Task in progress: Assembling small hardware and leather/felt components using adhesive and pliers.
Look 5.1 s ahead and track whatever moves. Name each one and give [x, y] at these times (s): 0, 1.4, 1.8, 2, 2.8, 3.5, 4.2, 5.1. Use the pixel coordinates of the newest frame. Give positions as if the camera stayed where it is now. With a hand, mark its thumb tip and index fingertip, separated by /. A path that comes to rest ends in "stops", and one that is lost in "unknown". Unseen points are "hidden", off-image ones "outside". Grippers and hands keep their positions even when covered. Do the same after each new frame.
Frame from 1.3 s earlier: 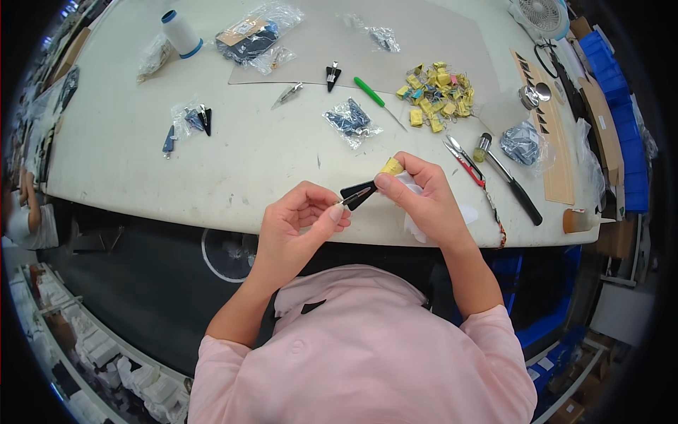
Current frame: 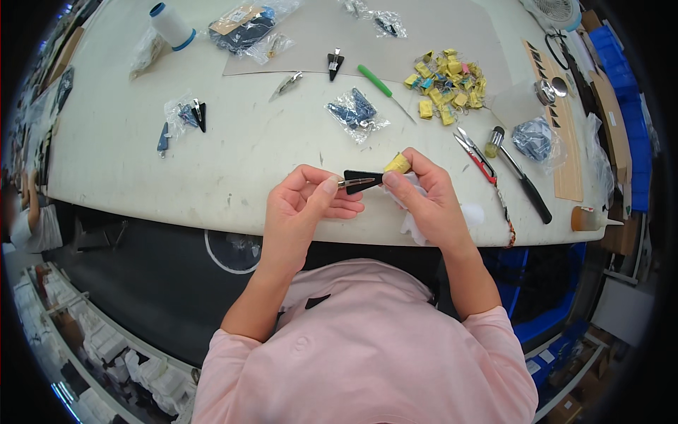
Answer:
triangular blue and black hair clip: [360, 180] [344, 224] [343, 230] [345, 222] [344, 226] [342, 230] [371, 168] [370, 171]
white wiping cloth: [413, 207] [434, 203] [430, 207] [433, 201] [427, 209] [448, 201] [438, 173] [431, 180]
left hand: [333, 179]/[337, 184] [340, 244]/[344, 241] [340, 243]/[344, 241] [339, 241]/[345, 241] [341, 241]/[344, 241] [333, 248]/[337, 250] [350, 185]/[352, 186] [341, 177]/[349, 181]
right hand: [387, 176]/[388, 180] [356, 216]/[362, 205] [347, 223]/[356, 214] [353, 207]/[359, 196] [351, 230]/[358, 219] [376, 186]/[385, 177] [407, 153]/[404, 158] [403, 161]/[405, 173]

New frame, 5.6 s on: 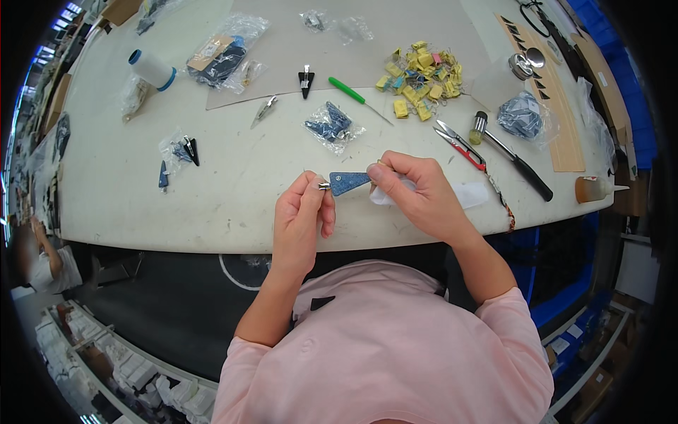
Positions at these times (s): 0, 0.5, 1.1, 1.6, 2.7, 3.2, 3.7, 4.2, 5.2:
triangular blue and black hair clip: [345, 182] [349, 179] [355, 197] [326, 194] [341, 189] [342, 194] [382, 207] [352, 186] [351, 180]
white wiping cloth: [413, 190] [413, 187] [452, 185] [504, 166] [479, 156] stops
red-handled thread snips: [461, 146] [461, 146] [461, 146] [461, 146] [538, 140] [604, 236] [419, 209] [400, 186] [410, 178]
left hand: [318, 180]/[327, 199] [321, 179]/[333, 192] [324, 190]/[333, 195] [307, 191]/[308, 187] [324, 186]/[325, 174] [329, 190]/[328, 176] [365, 206]/[365, 188] [328, 178]/[331, 174] [336, 182]/[337, 166]
right hand: [374, 172]/[381, 185] [373, 170]/[383, 183] [368, 209]/[384, 196] [477, 136]/[486, 145] [552, 134]/[549, 120] [625, 215]/[615, 192] [386, 222]/[403, 221] [372, 190]/[376, 199] [386, 193]/[387, 175]

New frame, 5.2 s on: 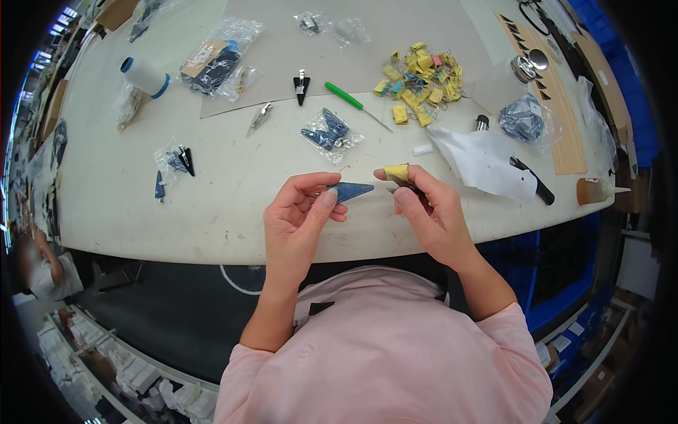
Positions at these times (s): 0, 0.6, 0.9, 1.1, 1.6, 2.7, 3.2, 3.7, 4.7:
triangular blue and black hair clip: [349, 191] [333, 200] [327, 200] [322, 200] [322, 200] [324, 192] [326, 195] [325, 195] [355, 213]
red-handled thread snips: [409, 188] [421, 185] [387, 208] [395, 238] [367, 203] [371, 186] [362, 187] [373, 183] [395, 176]
left hand: [333, 193]/[334, 176] [323, 204]/[320, 192] [343, 215]/[341, 204] [372, 242]/[369, 238] [324, 255]/[322, 262] [321, 196]/[324, 187] [326, 200]/[325, 184] [325, 202]/[323, 185] [349, 216]/[355, 202]
right hand: [385, 204]/[385, 184] [389, 200]/[392, 191] [383, 218]/[381, 186] [390, 249]/[386, 214] [365, 211]/[360, 186] [360, 200]/[360, 170] [358, 197]/[361, 183] unknown

